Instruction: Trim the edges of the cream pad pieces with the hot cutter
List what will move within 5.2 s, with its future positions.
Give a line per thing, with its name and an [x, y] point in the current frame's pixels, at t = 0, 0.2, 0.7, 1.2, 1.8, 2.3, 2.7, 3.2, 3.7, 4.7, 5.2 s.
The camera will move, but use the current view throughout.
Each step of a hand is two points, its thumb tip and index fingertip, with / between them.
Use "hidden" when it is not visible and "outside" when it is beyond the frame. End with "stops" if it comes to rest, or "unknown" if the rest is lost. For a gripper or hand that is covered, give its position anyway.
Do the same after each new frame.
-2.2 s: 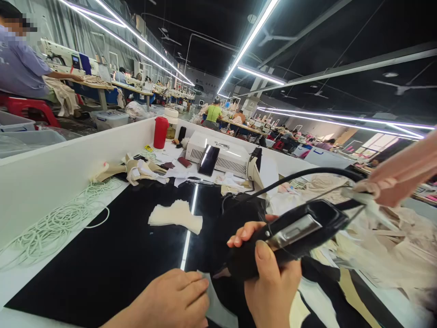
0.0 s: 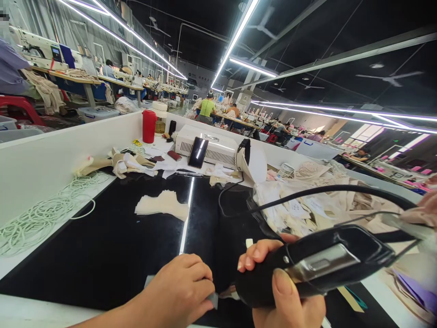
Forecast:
black electric hot cutter: [307, 268] [307, 268] [306, 266] [306, 259] [311, 260] [306, 259] [308, 263] [305, 258] [255, 240] [218, 226] [214, 232]
thin translucent pad piece: [195, 293] [195, 293] [199, 293] [202, 287] [201, 287] [202, 288] [201, 286] [196, 279] [187, 273] [170, 278] [168, 282]
left hand: [220, 304]/[212, 296] [220, 300]/[211, 297] [222, 302]/[216, 295] [218, 307]/[217, 304] [214, 311]/[216, 300] [217, 309]/[218, 301] [215, 307]/[215, 296] [214, 311]/[219, 296] [154, 286]/[166, 272] [151, 260]/[163, 263] [151, 262]/[164, 266]
right hand: [277, 262]/[282, 240] [280, 262]/[283, 240] [277, 260]/[282, 240] [277, 251]/[283, 236] [280, 251]/[286, 235] [274, 250]/[282, 236] [281, 255]/[285, 237] [273, 252]/[278, 236] [225, 237]/[242, 219] [196, 223]/[208, 209] [188, 228]/[203, 214]

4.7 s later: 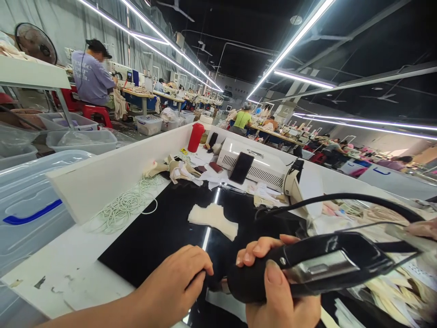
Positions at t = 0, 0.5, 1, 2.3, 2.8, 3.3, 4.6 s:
black electric hot cutter: [304, 269] [306, 276] [366, 296] [357, 300] [372, 306] [389, 313] [339, 274]
thin translucent pad piece: [218, 299] [216, 302] [233, 311] [236, 310] [229, 311] [239, 299] [224, 277]
left hand: [199, 272]/[211, 279] [198, 273]/[212, 283] [200, 295]/[220, 315] outside/[246, 297] outside/[246, 294] [220, 327]/[229, 310] outside/[239, 286]
right hand: [271, 255]/[284, 242] [269, 260]/[281, 247] [321, 269]/[332, 257] [318, 280]/[321, 259] unknown

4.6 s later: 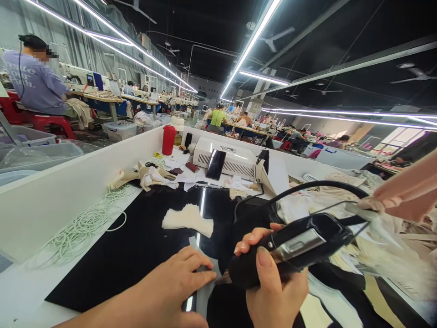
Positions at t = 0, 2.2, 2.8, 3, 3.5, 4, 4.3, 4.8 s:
black electric hot cutter: [290, 250] [299, 280] [342, 276] [346, 271] [320, 274] [324, 275] [324, 286] hidden
thin translucent pad piece: [205, 278] [206, 281] [222, 286] [227, 290] [225, 289] [222, 294] stops
left hand: outside/[220, 283] outside/[227, 284] [207, 300]/[216, 312] [212, 305]/[224, 315] [208, 305]/[219, 313] outside/[225, 317] outside/[226, 317] outside/[226, 316]
right hand: [260, 243]/[273, 232] [265, 268]/[271, 251] [299, 260]/[312, 249] [301, 253]/[318, 245] [279, 262]/[292, 247] [284, 264]/[294, 247] [286, 279]/[291, 254] unknown

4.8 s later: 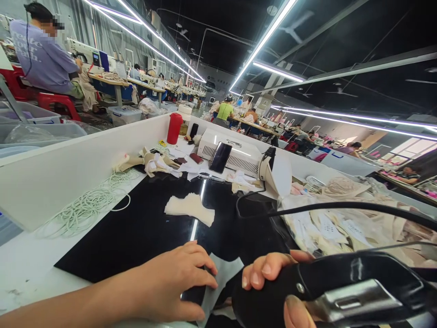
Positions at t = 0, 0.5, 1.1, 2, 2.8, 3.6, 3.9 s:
black electric hot cutter: hidden hidden [333, 265] [333, 258] [332, 235] [394, 262] [394, 262]
thin translucent pad piece: [217, 281] [215, 284] [217, 284] [215, 283] [220, 277] [204, 267] [196, 241]
left hand: [200, 325]/[220, 297] [201, 326]/[215, 307] [201, 324]/[229, 289] [203, 290]/[220, 268] [203, 263]/[207, 258] [202, 246]/[196, 250] [195, 238]/[194, 224]

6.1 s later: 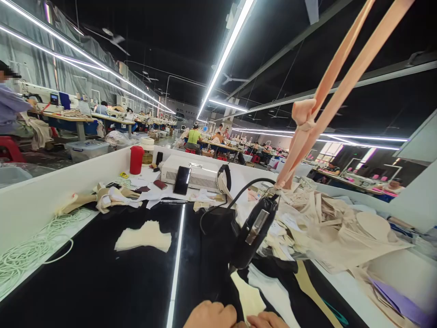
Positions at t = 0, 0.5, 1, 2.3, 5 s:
thin translucent pad piece: [249, 297] [249, 297] [249, 297] [252, 308] [158, 313]

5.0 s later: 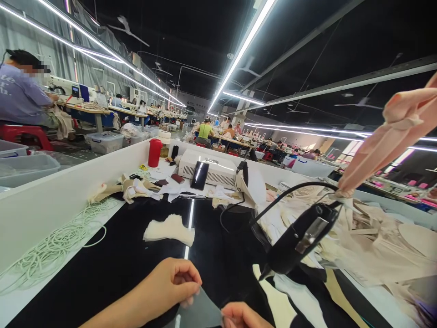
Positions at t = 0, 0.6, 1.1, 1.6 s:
thin translucent pad piece: [199, 312] [195, 308] [194, 305] [193, 301]
left hand: [198, 290]/[198, 291] [195, 281]/[196, 281] [182, 273]/[190, 267] [181, 274]/[188, 273]

